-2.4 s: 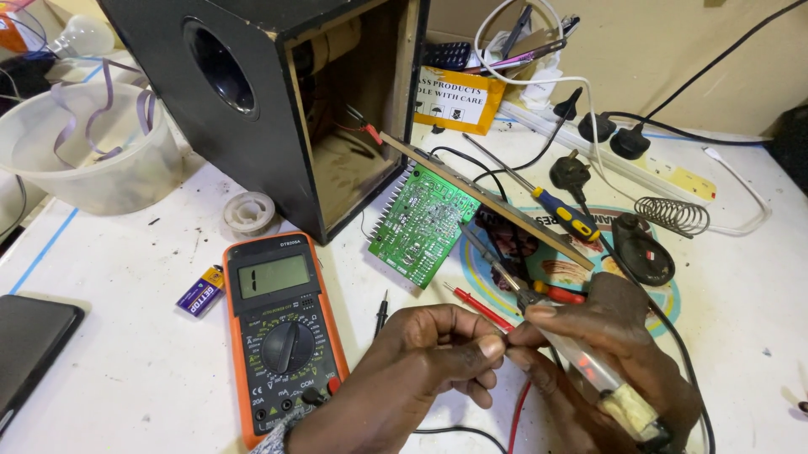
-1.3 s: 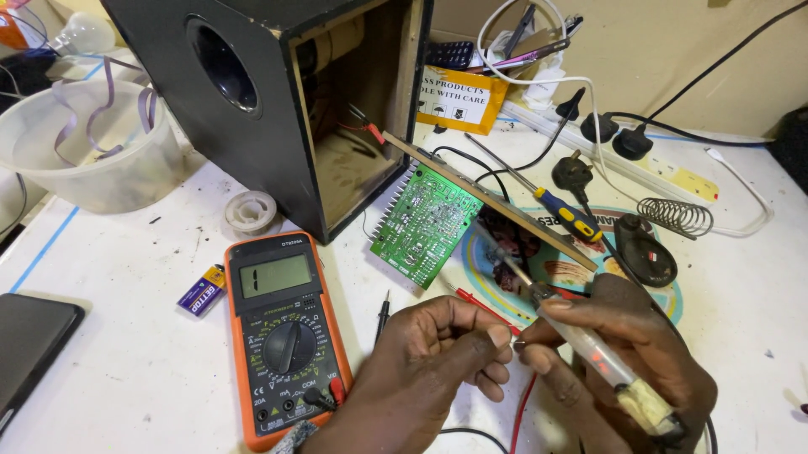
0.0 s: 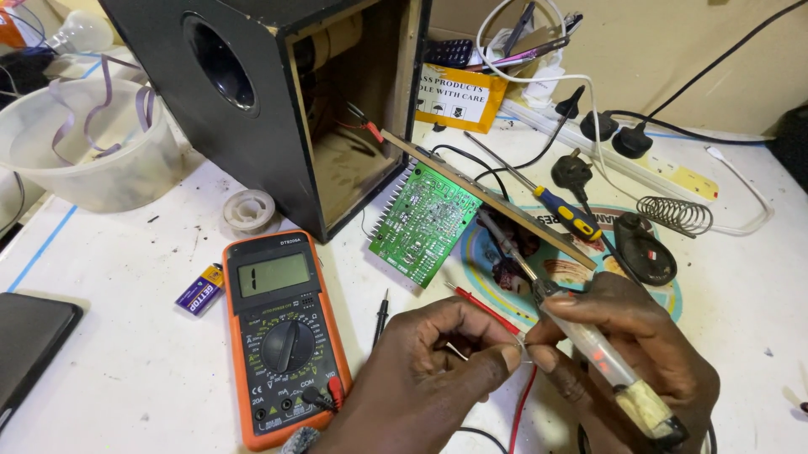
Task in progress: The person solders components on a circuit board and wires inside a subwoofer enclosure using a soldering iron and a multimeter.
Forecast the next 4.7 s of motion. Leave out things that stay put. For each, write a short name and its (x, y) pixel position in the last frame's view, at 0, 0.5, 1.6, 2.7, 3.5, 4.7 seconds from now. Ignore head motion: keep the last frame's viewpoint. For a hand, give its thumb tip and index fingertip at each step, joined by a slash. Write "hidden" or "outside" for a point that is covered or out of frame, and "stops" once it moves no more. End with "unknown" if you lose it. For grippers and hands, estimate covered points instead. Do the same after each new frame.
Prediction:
soldering iron with clear handle: (581, 338) (571, 344) (556, 338) (571, 317) (562, 326) (567, 343)
left hand: (517, 347)/(510, 356) (525, 358)/(525, 358) (506, 367)/(526, 349) (506, 333)/(502, 334) (511, 335)/(511, 351) (523, 358)/(523, 337)
right hand: (536, 349)/(556, 301) (529, 358)/(542, 315) (536, 364)/(530, 318) (540, 347)/(551, 291) (522, 344)/(534, 301) (537, 333)/(543, 314)

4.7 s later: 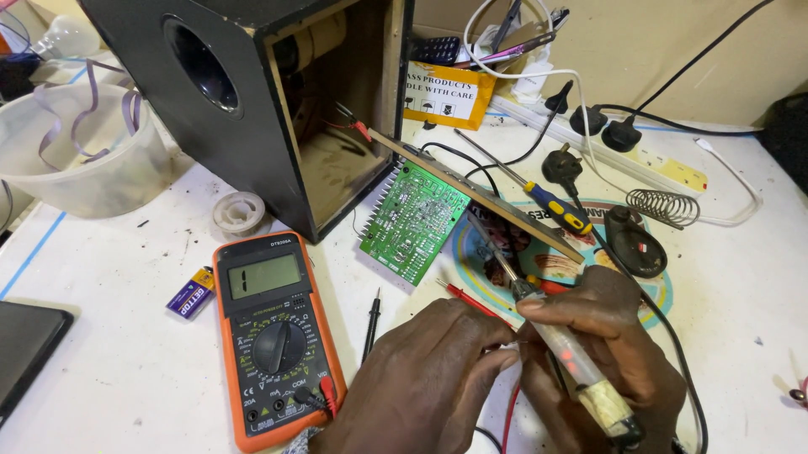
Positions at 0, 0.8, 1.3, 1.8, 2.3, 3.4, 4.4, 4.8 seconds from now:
soldering iron with clear handle: (555, 338) (543, 333) (556, 316) (553, 323) (648, 320) (731, 198) stops
green circuit board on wooden back panel: (427, 211) (427, 211) (427, 211) (427, 211) (427, 211) (434, 211) (438, 135) (438, 143)
tiny component with wire leads: (516, 346) (508, 342) (505, 323) (508, 334) hidden hidden hidden hidden
left hand: (512, 355)/(512, 333) (501, 353)/(506, 338) (494, 332)/(498, 325) (507, 337)/(513, 347) (428, 347)/(410, 373) (370, 245)/(385, 202) (448, 171)/(438, 177) (405, 191)/(446, 162)
right hand: (527, 329)/(532, 310) (533, 335)/(516, 295) (518, 335)/(534, 288) (516, 342)/(528, 298) (681, 327)/(629, 303) unknown

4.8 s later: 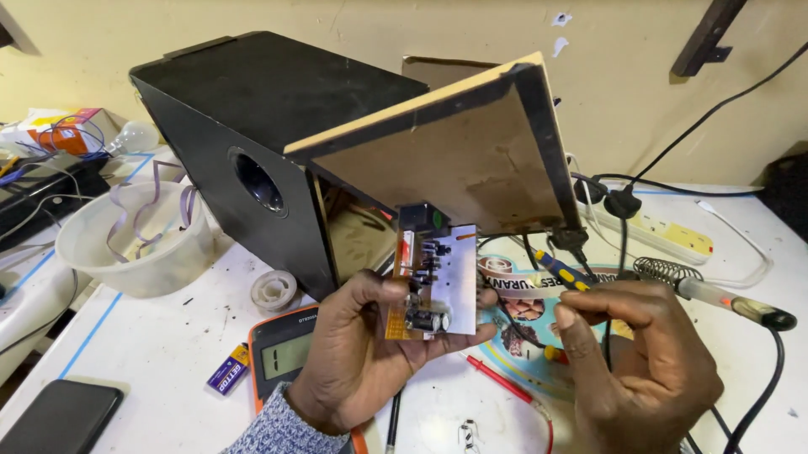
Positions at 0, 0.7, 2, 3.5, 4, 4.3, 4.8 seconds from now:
soldering iron with clear handle: (701, 291) (701, 291) (701, 291) (701, 291) (783, 324) (604, 309) (616, 277)
green circuit board on wooden back panel: (436, 240) (451, 277) (459, 257) (466, 302) (466, 302) (466, 309) (485, 308)
left hand: (407, 287)/(444, 254) (435, 271)/(504, 268) (425, 277)/(409, 260) (300, 287)/(288, 262) (381, 322)/(408, 295) (368, 314)/(409, 277) (402, 288)/(405, 293)
right hand: (564, 298)/(572, 297) (542, 324)/(560, 286) (481, 327)/(473, 294) unknown

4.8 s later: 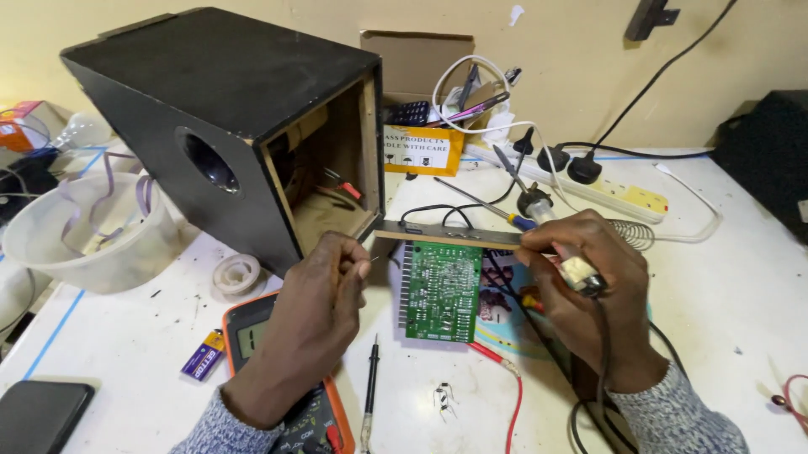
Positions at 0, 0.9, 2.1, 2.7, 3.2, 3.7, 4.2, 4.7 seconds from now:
soldering iron with clear handle: (553, 233) (581, 296) (547, 340) (531, 345) (537, 341) (534, 336) (534, 340) (527, 336)
left hand: (361, 266)/(365, 271) (442, 335)/(441, 338) (434, 325)/(435, 330) stops
right hand: (521, 249)/(527, 240) (621, 318)/(606, 303) (590, 334)/(579, 320) (585, 339)/(575, 320) (582, 326)/(578, 325) (585, 317)/(583, 333) (586, 330)/(579, 325) (584, 331)/(581, 330)

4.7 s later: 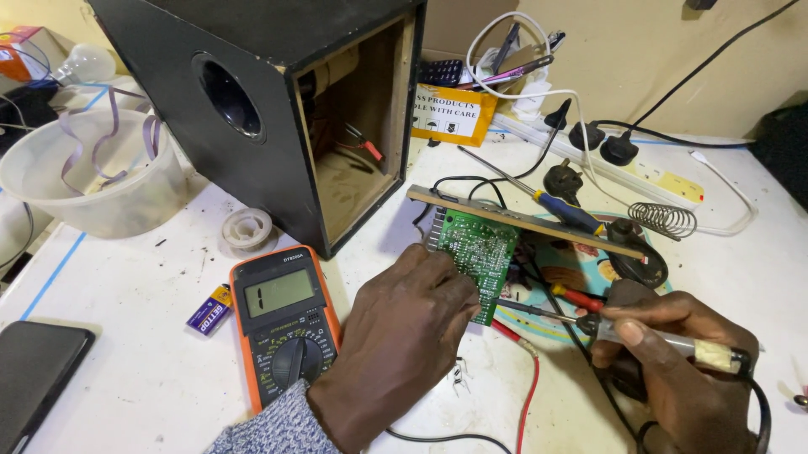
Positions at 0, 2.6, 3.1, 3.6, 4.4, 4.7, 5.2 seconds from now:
soldering iron with clear handle: (639, 335) hidden hidden (661, 319) (667, 333) (669, 343) (665, 338)
pink and black toothbrush: hidden hidden hidden hidden outside (435, 257) (434, 372)
left hand: (471, 303)/(468, 305) (433, 293)/(423, 282) (364, 145)/(349, 112) (560, 78)/(571, 65) outside (470, 321)/(426, 231) (430, 423)/(426, 364)

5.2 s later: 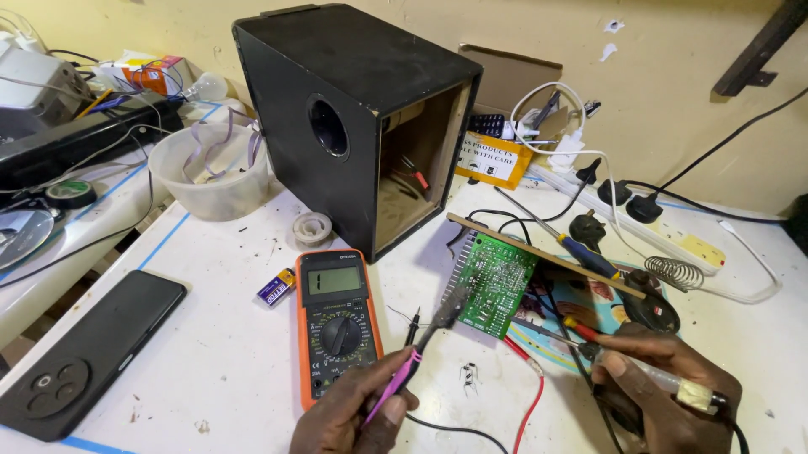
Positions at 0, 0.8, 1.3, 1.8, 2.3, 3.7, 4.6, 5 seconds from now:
soldering iron with clear handle: (631, 367) (627, 366) (637, 368) (710, 362) (676, 293) (658, 252) (587, 174) (580, 180)
green circuit board on wooden back panel: (496, 277) (496, 277) (496, 277) (496, 277) (496, 277) (502, 229) (443, 218) (446, 222)
pink and black toothbrush: (412, 361) (431, 342) (464, 328) (470, 363) (455, 349) (428, 281) (430, 303) (427, 297)
left hand: (400, 403)/(407, 354) (423, 371)/(427, 327) (433, 382)/(456, 350) (444, 394)/(462, 372) (449, 362)/(452, 353) (439, 238)/(445, 242) (423, 285)/(428, 300) (429, 288)/(417, 281)
right hand: (609, 355)/(603, 343) (602, 357)/(598, 340) (618, 351)/(611, 340) (745, 359)/(695, 335) (620, 311)/(660, 256) (615, 245)/(642, 220) (563, 166)/(562, 145) (565, 175)/(559, 161)

